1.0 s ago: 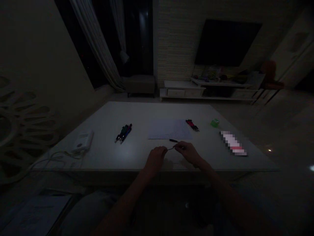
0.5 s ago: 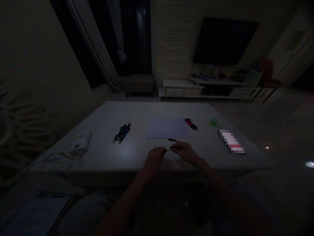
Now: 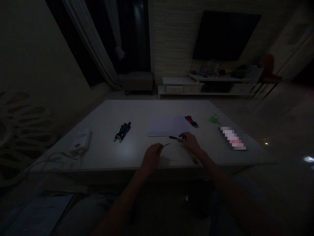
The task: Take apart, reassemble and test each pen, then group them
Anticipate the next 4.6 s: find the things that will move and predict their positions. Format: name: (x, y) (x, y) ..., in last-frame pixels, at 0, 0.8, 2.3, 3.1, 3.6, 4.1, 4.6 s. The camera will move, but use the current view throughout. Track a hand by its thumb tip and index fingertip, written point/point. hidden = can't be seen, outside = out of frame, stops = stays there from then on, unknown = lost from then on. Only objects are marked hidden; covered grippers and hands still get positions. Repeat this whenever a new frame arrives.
black and white pen: (162, 147) (167, 142) (173, 144) stops
black pen grip section: (174, 138) (186, 134) (179, 142) stops
left hand: (162, 148)/(164, 149) (167, 144)/(168, 144) (175, 146)/(176, 144) stops
right hand: (178, 141)/(178, 138) (191, 135)/(189, 134) (183, 138)/(185, 146) (183, 140)/(183, 144) (182, 140)/(183, 134) stops

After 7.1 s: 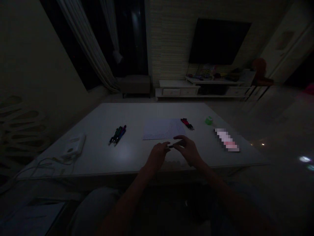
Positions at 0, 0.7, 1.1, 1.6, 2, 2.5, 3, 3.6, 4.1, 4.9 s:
black and white pen: (168, 147) (168, 147) (169, 147) (168, 147) (168, 148) (165, 147) (162, 145) (158, 140) (159, 140) (185, 128)
black pen grip section: (172, 146) (172, 146) (173, 146) (172, 146) (172, 147) (168, 147) (166, 144) (161, 139) (165, 140) (178, 135)
left hand: (168, 150)/(170, 144) (168, 149)/(170, 144) (168, 150)/(170, 144) (168, 150)/(170, 144) (168, 150)/(170, 144) (165, 150)/(166, 143) (162, 147)/(163, 140) (159, 143)/(159, 134) (155, 143)/(155, 141) (150, 150)/(150, 146)
right hand: (175, 145)/(175, 139) (175, 145)/(174, 139) (174, 145)/(173, 144) (175, 145)/(175, 139) (173, 144)/(173, 141) (170, 144)/(172, 148) (167, 141)/(170, 148) (164, 138)/(167, 144) (165, 140)/(166, 139) (193, 120)/(190, 125)

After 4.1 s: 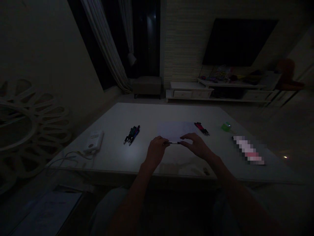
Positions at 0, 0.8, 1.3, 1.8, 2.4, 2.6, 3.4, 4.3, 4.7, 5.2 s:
black and white pen: (174, 142) (209, 133) (211, 133) (175, 130) (172, 131) (172, 131) (176, 128) (204, 126) stops
black pen grip section: (180, 143) (200, 139) (202, 140) (168, 132) (167, 133) (168, 134) (175, 134) (207, 130) (209, 131) (209, 131)
left hand: (170, 145)/(170, 143) (164, 151)/(164, 147) (168, 150)/(166, 144) (166, 150)/(167, 145) (167, 151)/(167, 147) (167, 151)/(167, 147) (166, 151)/(167, 146) (165, 150)/(165, 145) (149, 138)/(150, 136) (125, 143)/(123, 144)
right hand: (181, 143)/(181, 142) (212, 125)/(209, 130) (214, 123)/(209, 127) (178, 126)/(175, 130) (168, 131)/(167, 133) (169, 133)/(168, 136) (174, 130)/(177, 124) (207, 129)/(206, 129) (212, 131)/(212, 130) (214, 130)/(213, 129)

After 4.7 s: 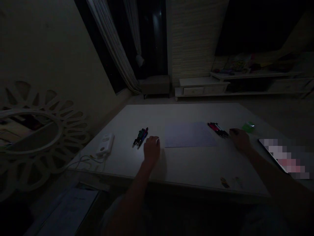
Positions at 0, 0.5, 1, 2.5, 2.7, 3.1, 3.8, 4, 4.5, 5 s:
black and white pen: (137, 138) (136, 140) (183, 130) (186, 146) (185, 146) (183, 146) stops
black pen grip section: hidden (134, 144) (182, 141) (194, 147) (192, 146) (191, 146) (189, 147) stops
left hand: (158, 140)/(159, 138) (134, 146)/(132, 147) (183, 147)/(184, 149) (187, 149)/(188, 148) (185, 149)/(186, 147) (184, 149)/(185, 147) (183, 150)/(184, 148) stops
right hand: (231, 132)/(229, 130) (233, 131)/(231, 130) (195, 145)/(193, 141) (198, 142)/(196, 143) (195, 144)/(194, 139) (195, 142)/(194, 138) (192, 147)/(191, 138) (192, 143)/(191, 140) (191, 146)/(191, 140) (190, 148)/(190, 143)

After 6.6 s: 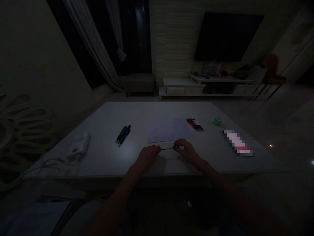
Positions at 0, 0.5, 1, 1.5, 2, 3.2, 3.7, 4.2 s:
black and white pen: (156, 151) (153, 149) (160, 154) (158, 151) (168, 155) (172, 157) (170, 157) (157, 149)
thin pen ink refill: (166, 149) (163, 147) (171, 153) (178, 150) (180, 149) (177, 150) stops
left hand: (158, 151)/(158, 154) (155, 150)/(155, 152) (164, 155)/(163, 158) (161, 151)/(161, 152) (175, 158)/(181, 151) (148, 151)/(149, 148) (171, 159)/(171, 153) (158, 149)/(159, 149)
right hand: (174, 149)/(174, 148) (178, 150)/(176, 148) (179, 150)/(178, 149) (184, 150)/(182, 150) (187, 148)/(186, 147) (194, 148)/(192, 143) (186, 153)/(186, 150) (184, 150)/(184, 150)

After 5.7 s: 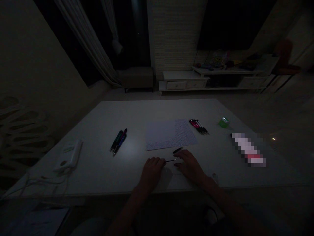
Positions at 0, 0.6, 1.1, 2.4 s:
right hand: (176, 165)/(174, 157) (179, 160)/(176, 158) (178, 160)/(176, 159) (182, 156)/(181, 155)

